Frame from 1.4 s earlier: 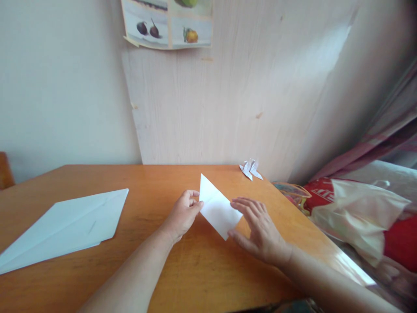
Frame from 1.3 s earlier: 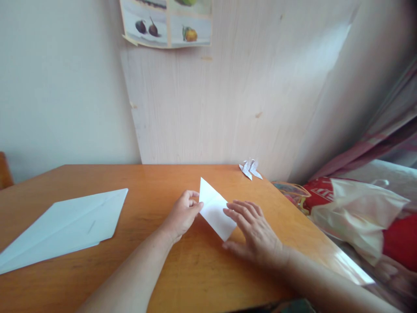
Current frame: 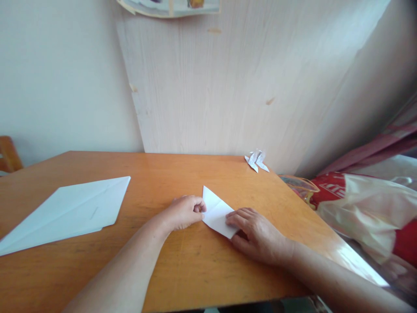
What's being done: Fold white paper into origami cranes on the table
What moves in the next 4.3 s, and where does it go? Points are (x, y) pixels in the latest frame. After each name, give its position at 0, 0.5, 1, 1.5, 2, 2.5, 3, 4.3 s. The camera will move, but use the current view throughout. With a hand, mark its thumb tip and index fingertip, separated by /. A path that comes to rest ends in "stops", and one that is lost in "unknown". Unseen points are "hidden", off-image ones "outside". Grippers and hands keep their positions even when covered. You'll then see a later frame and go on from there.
left hand: (204, 217)/(205, 215) (202, 217)/(206, 214) (200, 213)/(206, 215) (210, 214)/(204, 217) (207, 215)/(204, 215) (204, 214)/(203, 216) (208, 210)/(204, 216) (208, 214)/(222, 212)
right hand: (236, 235)/(227, 230) (230, 211)/(231, 217) (228, 205)/(235, 210) stops

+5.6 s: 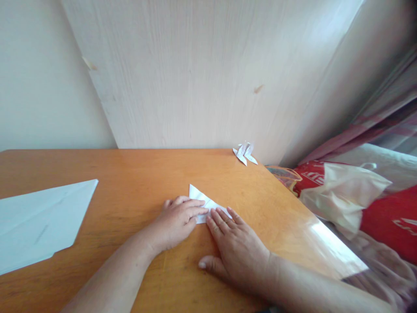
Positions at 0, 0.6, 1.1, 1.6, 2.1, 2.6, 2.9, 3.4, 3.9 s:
small folded white paper: (206, 206) (207, 208) (208, 208) (209, 208) (209, 208) (200, 202) (197, 206) stops
left hand: (194, 218)/(210, 213) (193, 218)/(209, 213) (195, 218)/(209, 214) (196, 217)/(209, 213) (194, 218)/(209, 213) (196, 217)/(211, 213) (192, 215)/(209, 210) (191, 222)/(206, 205) (191, 221)/(203, 205)
right hand: (198, 265)/(208, 219) (206, 265)/(213, 220) (216, 259)/(223, 221) (231, 251)/(234, 220) (243, 218)/(238, 219) (205, 215)/(205, 220) (205, 220)/(206, 222) (200, 224)/(204, 225) (198, 222)/(202, 224)

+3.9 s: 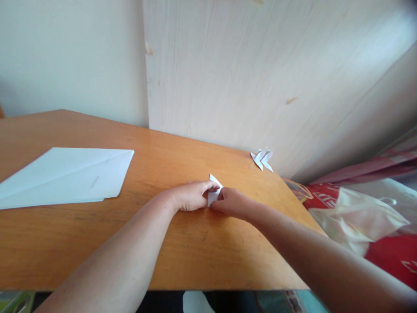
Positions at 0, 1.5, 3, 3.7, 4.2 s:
small folded white paper: (214, 192) (215, 193) (223, 197) stops
left hand: (210, 204)/(221, 193) (209, 205)/(219, 199) (205, 204)/(217, 205) stops
right hand: (215, 206)/(218, 209) (220, 210)/(221, 209) (244, 214)/(249, 214) (254, 216)/(257, 216) (255, 217)/(256, 215)

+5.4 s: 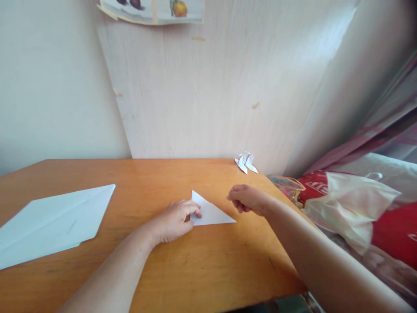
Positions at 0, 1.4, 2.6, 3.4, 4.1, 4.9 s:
small folded white paper: (208, 211) (205, 210) (204, 198) (205, 205) (204, 200) (206, 196)
left hand: (188, 222)/(201, 220) (197, 216)/(191, 197) (186, 198)/(187, 191) (187, 200)/(186, 194) (187, 197)/(187, 193) (199, 206)/(200, 193)
right hand: (229, 200)/(232, 201) (216, 205)/(216, 206) (221, 185)/(218, 187) (215, 196)/(220, 194) (211, 202)/(211, 202) (215, 196)/(214, 196)

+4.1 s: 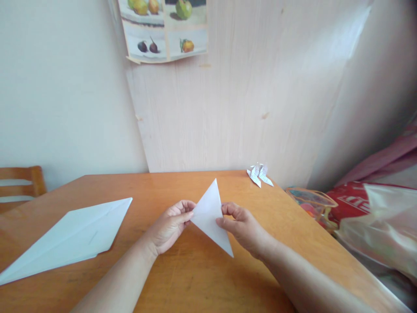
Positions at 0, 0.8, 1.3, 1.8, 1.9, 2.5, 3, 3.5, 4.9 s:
small folded white paper: (210, 217) (213, 212) (213, 213) (210, 205) (211, 206) (217, 213) (216, 207) (212, 199) (217, 200)
left hand: (194, 213)/(194, 209) (206, 223)/(207, 209) (204, 218)/(207, 213) (197, 210)/(201, 209) (199, 211)/(202, 209) (205, 220)/(210, 223) (206, 219)/(206, 225) (206, 212)/(208, 219) (214, 226)/(212, 232)
right hand: (217, 220)/(217, 219) (221, 213)/(221, 212) (225, 207)/(223, 204) (223, 204)/(221, 195) (221, 206)/(215, 200) (226, 202)/(221, 204) (234, 194)/(225, 202) (206, 214)/(203, 218) (215, 212)/(213, 209)

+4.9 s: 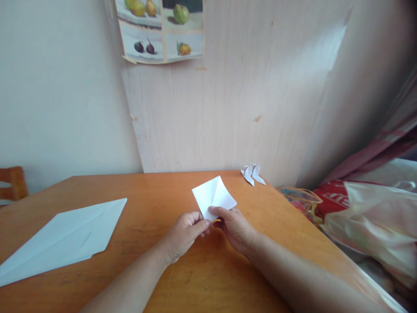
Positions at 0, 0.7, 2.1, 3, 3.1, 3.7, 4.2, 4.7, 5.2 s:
small folded white paper: (214, 197) (208, 192) (210, 193) (206, 198) (207, 197) (203, 200) (207, 209) (208, 225) (210, 237)
left hand: (212, 222)/(209, 228) (209, 215)/(207, 226) (213, 218)/(208, 228) (188, 199)/(188, 208) (185, 198)/(185, 205) (193, 206)/(190, 209) (200, 212)/(200, 213) (207, 241)/(207, 222) (195, 229)/(205, 228)
right hand: (212, 209)/(210, 206) (209, 209)/(205, 224) (210, 211)/(207, 217) (208, 214)/(207, 218) (209, 214)/(208, 218) (211, 214)/(209, 215) (219, 212)/(216, 201) (226, 226)/(219, 226) (228, 234)/(216, 234)

